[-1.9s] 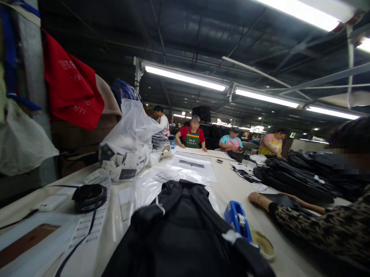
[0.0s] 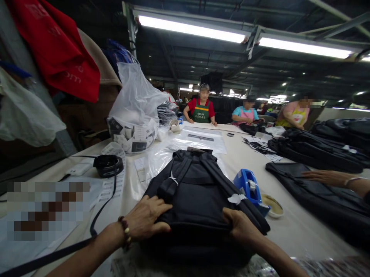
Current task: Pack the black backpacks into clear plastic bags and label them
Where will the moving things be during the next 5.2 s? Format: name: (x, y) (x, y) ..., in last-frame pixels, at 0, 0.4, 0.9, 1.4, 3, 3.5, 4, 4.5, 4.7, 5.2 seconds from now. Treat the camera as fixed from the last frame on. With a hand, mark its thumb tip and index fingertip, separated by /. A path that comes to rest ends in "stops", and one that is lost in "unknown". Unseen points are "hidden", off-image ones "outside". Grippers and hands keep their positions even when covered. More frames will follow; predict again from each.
black backpack with white-wrapped straps: (197, 202) (198, 201) (195, 198) (190, 196) (180, 192) (182, 198) (181, 199) (184, 197) (180, 197) (182, 194)
left hand: (168, 232)/(172, 211) (169, 208)/(165, 211) (163, 207)/(164, 209) (187, 260)/(201, 253) (227, 227)/(219, 226) (222, 233)/(227, 228) unknown
right hand: (231, 236)/(231, 225) (229, 232)/(224, 220) (223, 230)/(219, 222) (221, 223)/(221, 219) (200, 216)/(203, 211) (198, 229)/(199, 218) (200, 216)/(199, 215) (200, 205)/(205, 203) (201, 206)/(206, 204) (204, 206)/(208, 206)

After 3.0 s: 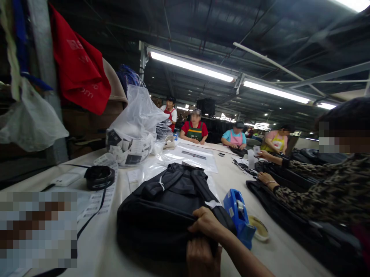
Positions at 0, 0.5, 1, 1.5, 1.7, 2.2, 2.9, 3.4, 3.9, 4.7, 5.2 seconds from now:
black backpack with white-wrapped straps: (173, 208) (174, 214) (173, 215) (177, 212) (173, 212) (175, 210) (177, 210) (179, 210) (181, 214) stops
left hand: (216, 244)/(208, 245) (210, 255)/(216, 249) unknown
right hand: (191, 233)/(194, 228) (188, 248)/(189, 237) (191, 233)/(190, 232) (193, 221)/(196, 219) (192, 223)/(197, 221) (195, 223)/(199, 223) (198, 224)/(200, 224) (221, 256)/(226, 259) (209, 248)/(212, 243) (212, 251)/(213, 250) (216, 250)/(212, 246)

